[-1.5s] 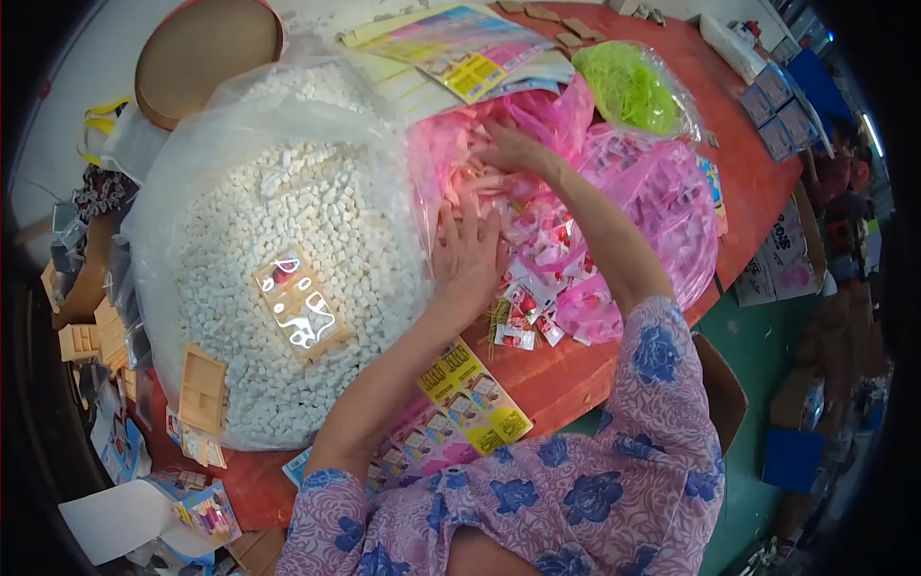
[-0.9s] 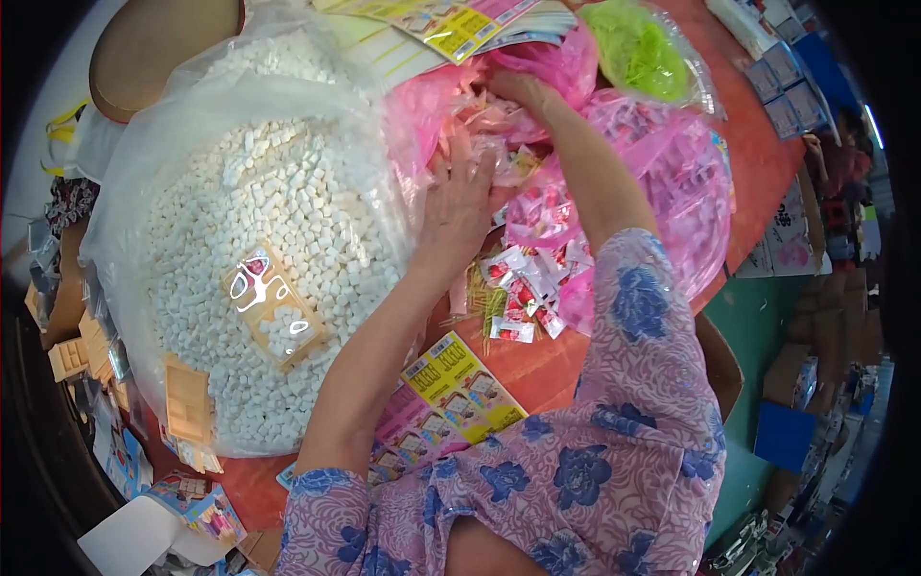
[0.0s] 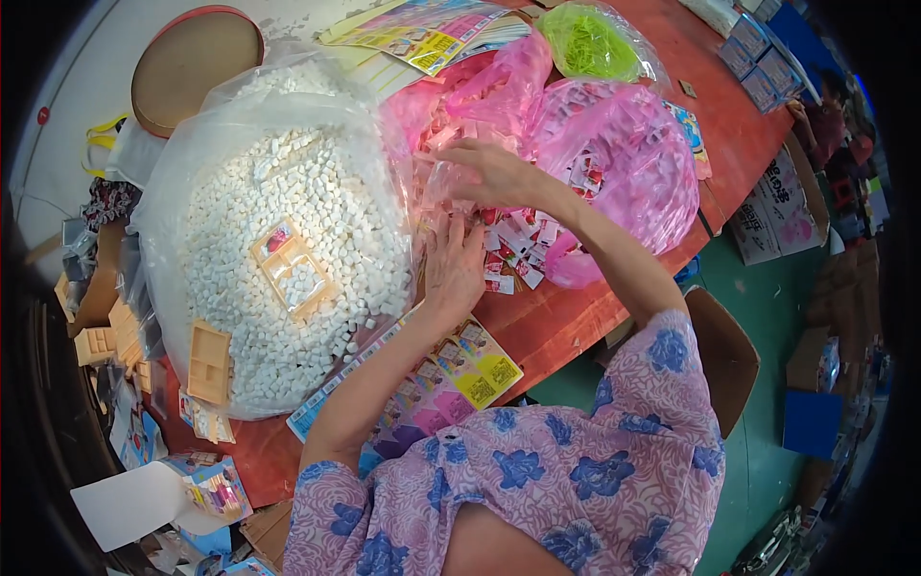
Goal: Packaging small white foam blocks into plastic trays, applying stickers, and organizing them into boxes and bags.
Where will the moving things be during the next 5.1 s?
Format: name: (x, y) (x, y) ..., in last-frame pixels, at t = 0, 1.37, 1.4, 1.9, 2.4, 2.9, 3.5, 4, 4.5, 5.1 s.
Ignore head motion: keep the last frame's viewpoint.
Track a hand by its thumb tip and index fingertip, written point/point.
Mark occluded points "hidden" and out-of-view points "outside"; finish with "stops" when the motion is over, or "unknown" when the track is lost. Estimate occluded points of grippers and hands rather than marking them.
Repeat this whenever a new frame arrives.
bunch of small green plastic picks: hidden hidden hidden hidden hidden hidden hidden hidden (615, 63) (477, 143)
clear bag of green picks: (593, 43) (593, 43) (593, 43) (593, 43) (592, 43) (629, 63) (599, 46) (614, 51) (594, 45) (583, 47)
left hand: (478, 254)/(479, 230) (528, 239)/(534, 207) (521, 235)/(528, 203) (491, 242)/(486, 216) (483, 258)/(484, 228) (452, 246)/(450, 220) (449, 263)/(454, 250) (464, 268)/(468, 254) (474, 281)/(479, 265) (463, 302)/(469, 285)
right hand: (458, 197)/(448, 169) (636, 171)/(634, 161) (615, 180)/(612, 171) (538, 221)/(528, 208) (587, 67)/(585, 64) (594, 84)/(594, 73) (605, 59)/(602, 57) (642, 57)/(639, 56) (635, 48)/(633, 48) (483, 119)/(479, 112)

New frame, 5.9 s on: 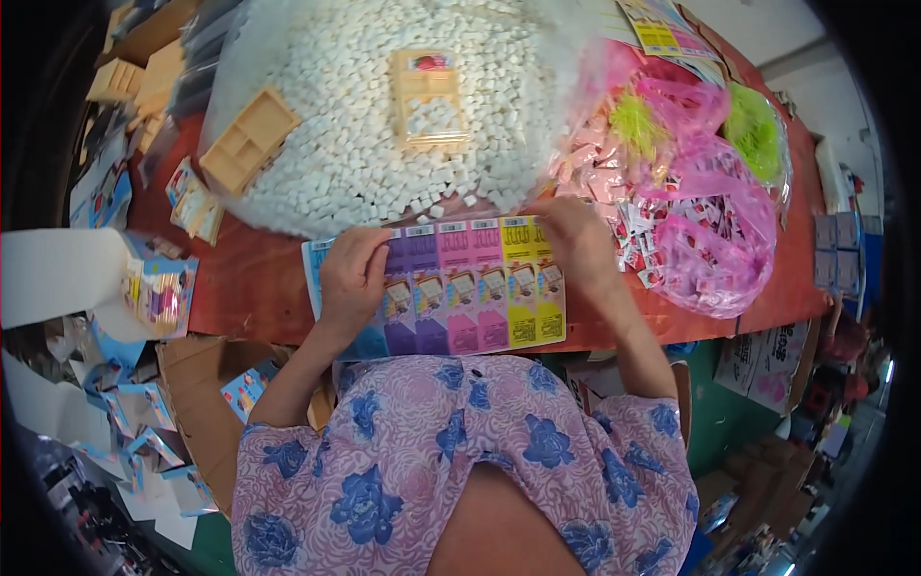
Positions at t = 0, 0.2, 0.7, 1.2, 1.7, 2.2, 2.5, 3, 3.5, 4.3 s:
beige compartment tray with clear lid: (430, 101) (430, 101) (430, 101) (433, 95) (380, 101) (268, 272) (278, 278) (273, 273) (330, 284) (323, 288)
multicolored sticker sheet: (436, 288) (438, 291) (436, 289) (436, 289) (436, 289) (436, 289) (436, 289) (440, 299) (440, 304) (426, 309)
blue label sticker: (331, 295) (335, 308) (340, 310) (340, 310) (340, 310) (340, 310) (340, 310) (346, 324) (355, 338) (360, 342)
blue label sticker: (367, 305) (368, 310) (373, 303) (373, 303) (373, 303) (373, 303) (373, 303) (367, 323) (361, 344) (321, 363)
left hand: (386, 249)/(388, 235) (389, 270)/(384, 238) (369, 236)/(351, 207) (432, 97)/(427, 108) (395, 101)/(397, 84) (273, 268)/(267, 242) (286, 276)/(286, 246) (280, 276)/(286, 242) (344, 286)/(349, 251) (334, 289)/(339, 258)
right hand: (548, 223)/(544, 202) (479, 272)/(474, 237) (460, 114)/(485, 84) (453, 90)/(466, 74) (433, 88)/(441, 61) (351, 264)/(345, 244) (351, 268)/(348, 245) (361, 259)/(358, 248) (383, 218)/(367, 194) (384, 245)/(370, 230)

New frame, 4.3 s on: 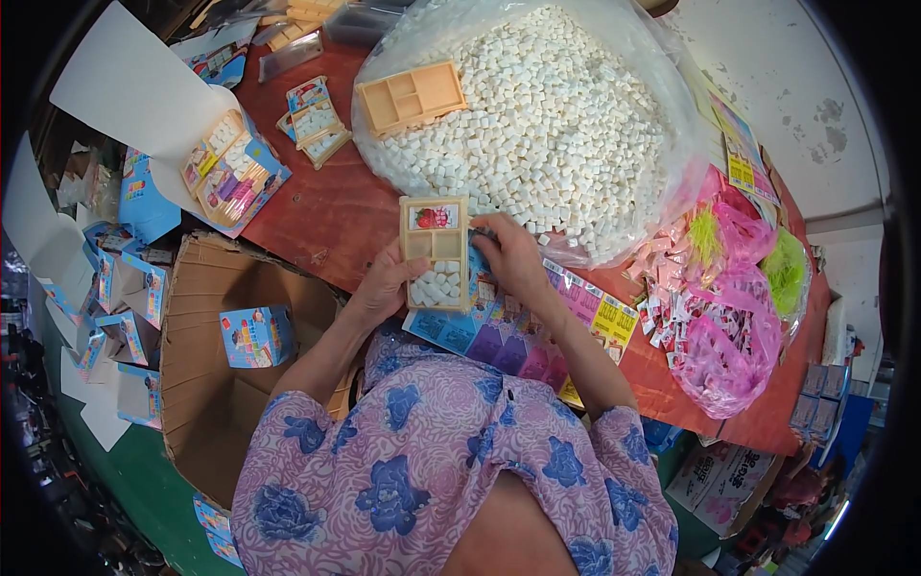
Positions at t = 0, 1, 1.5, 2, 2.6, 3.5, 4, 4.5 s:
beige compartment tray with clear lid: (435, 253) (456, 190) (473, 208) (502, 215) (515, 228) (533, 240) (554, 237) (537, 317)
blue label sticker: (429, 320) (449, 284) (434, 324) (531, 253) (499, 233) (529, 232) (547, 242) (522, 303)
left hand: (432, 261)/(443, 237) (459, 195)/(465, 169) (479, 217)/(479, 195) (502, 222)/(509, 202) (502, 224)/(515, 213) (525, 240)/(524, 219) (524, 251)/(515, 227) (490, 297)/(511, 292)
right hand: (483, 246)/(478, 227) (500, 281)/(495, 263) (490, 346)/(485, 337) (593, 214)/(594, 205) (571, 217)/(587, 200) (551, 248)/(541, 237) (559, 262)/(555, 244) (534, 337)/(532, 307)

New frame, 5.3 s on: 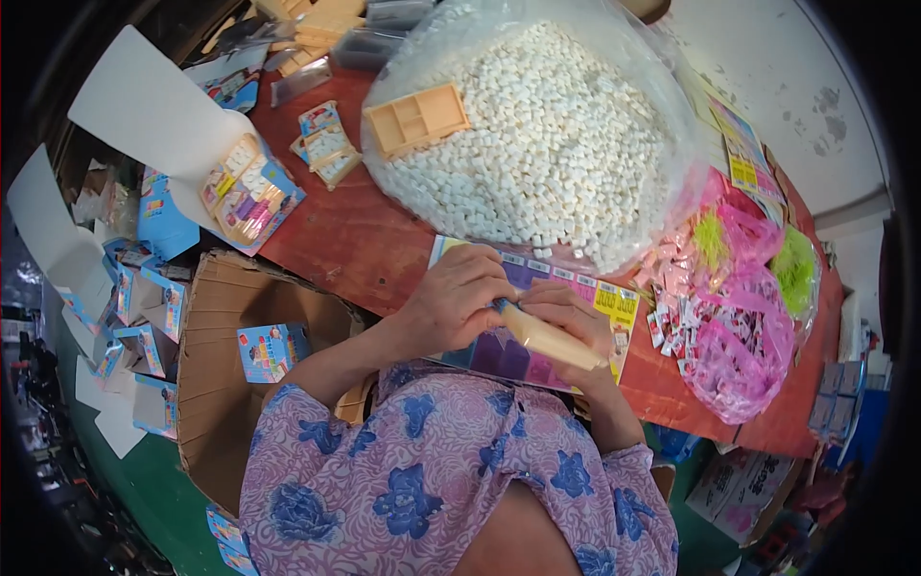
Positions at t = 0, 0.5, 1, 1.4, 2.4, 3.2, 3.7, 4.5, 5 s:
beige compartment tray with clear lid: (544, 331) (413, 155) (323, 121) (343, 89) stops
beige compartment tray: (416, 118) (416, 118) (414, 113) (421, 111) (535, 108) (553, 121) (569, 128) (548, 151) (564, 192)
blue label sticker: (502, 305) (414, 159) (318, 115) (335, 90) (335, 90) (335, 90) hidden hidden hidden
handful of white foam blocks: hidden hidden hidden hidden hidden (560, 145) (559, 150) (530, 162) (541, 201)
left hand: (504, 319)/(510, 294) (401, 174)/(407, 168) (341, 133)/(333, 131) (389, 157)/(386, 149) (525, 122)/(521, 112) (541, 126)/(542, 118) (537, 123)/(548, 122) (511, 144)/(522, 139) (525, 176)/(535, 171)
right hand: (523, 344)/(527, 308) (489, 217)/(492, 183) (439, 143)/(439, 142) (452, 147)/(453, 146) (580, 163)/(584, 137) (566, 131)/(578, 115) (623, 129)/(626, 122) (716, 291)/(719, 282) (641, 327)/(653, 323)

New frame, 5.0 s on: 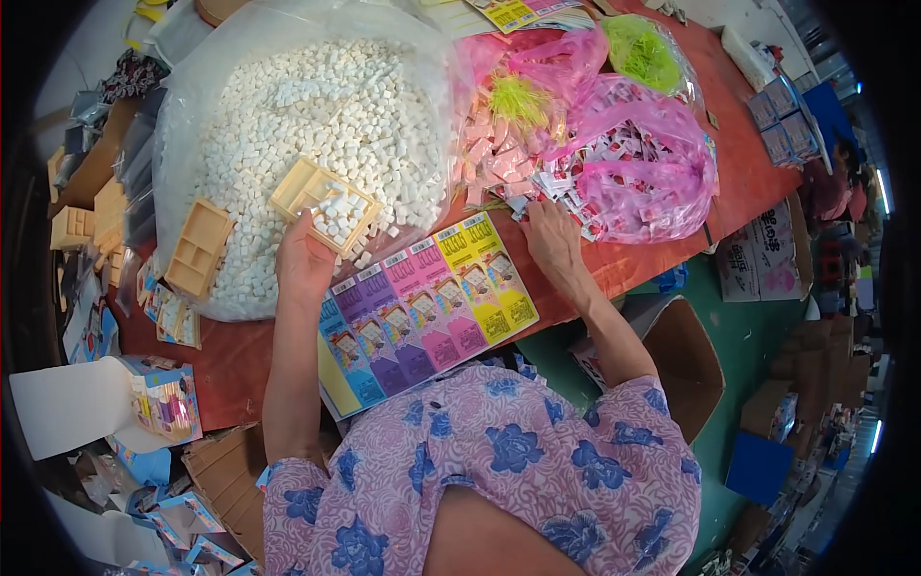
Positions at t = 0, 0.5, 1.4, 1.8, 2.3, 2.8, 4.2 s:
beige compartment tray: (325, 207) (330, 210) (341, 211) (347, 211) (349, 209) (382, 209) (328, 217)
handful of white foam blocks: (341, 215) (346, 217) (356, 223) (362, 221) (365, 222) (394, 228) (341, 234)
red-and-white sachet: hidden hidden hidden hidden (514, 193) (373, 168) (306, 188)
left hand: (309, 210)/(318, 195) (316, 215)/(324, 200) (326, 214)/(335, 199) (332, 211)/(339, 196) (332, 208)/(338, 194) (371, 205)/(380, 186) (319, 220)/(325, 197)
right hand: (526, 229)/(534, 216) (545, 206)/(548, 197) (524, 173)/(525, 171) (521, 196)/(521, 184) (534, 180)/(532, 173) (377, 173)/(384, 159) (365, 95)/(369, 87)

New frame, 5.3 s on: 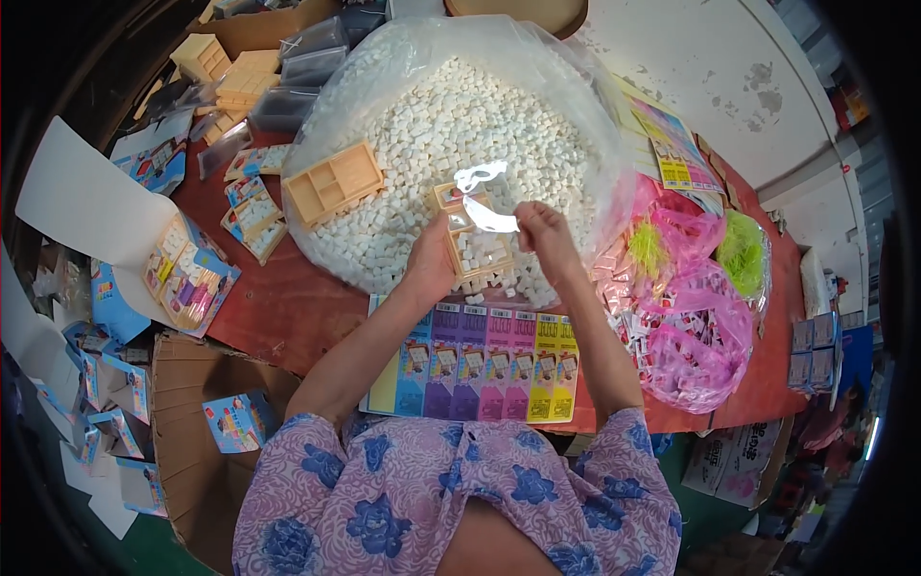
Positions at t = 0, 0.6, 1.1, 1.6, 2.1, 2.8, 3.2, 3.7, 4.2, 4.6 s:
beige compartment tray: (472, 233) (478, 242) (424, 282) (378, 297) (364, 280) (382, 292) (382, 292) (375, 291) (365, 285) (436, 302)
blue label sticker: (414, 357) (414, 357) (414, 357) (418, 362) (413, 367) (415, 366) (415, 366) (415, 366) (416, 369) (418, 388)
handful of white foam blocks: (481, 252) (482, 270) (426, 310) (380, 327) (374, 309) (390, 320) (390, 318) (384, 318) (376, 313) (439, 330)
red-and-white sachet: (459, 196) (473, 206) (424, 244) (377, 263) (355, 248) (373, 258) (367, 259) (363, 257) (355, 254) (435, 270)
clear plastic lid: (484, 202) (478, 239) (424, 279) (377, 295) (363, 277) (382, 289) (382, 290) (375, 288) (364, 282) (435, 299)
left hand: (450, 214)/(476, 210) (475, 232)/(479, 221) (416, 273)/(429, 261) (373, 297)/(379, 274) (359, 286)/(363, 265) (375, 294)/(383, 273) (372, 292)/(377, 270) (366, 291)/(373, 271) (363, 288)/(369, 269) (436, 302)/(439, 286)
right hand: (524, 206)/(519, 219) (497, 241)/(501, 238) (487, 320)/(487, 311) (464, 335)/(463, 309) (463, 315)/(468, 309) (445, 334)/(430, 301) (438, 332)/(424, 307) (431, 328)/(417, 300) (429, 324)/(425, 312) (449, 396)/(447, 389)

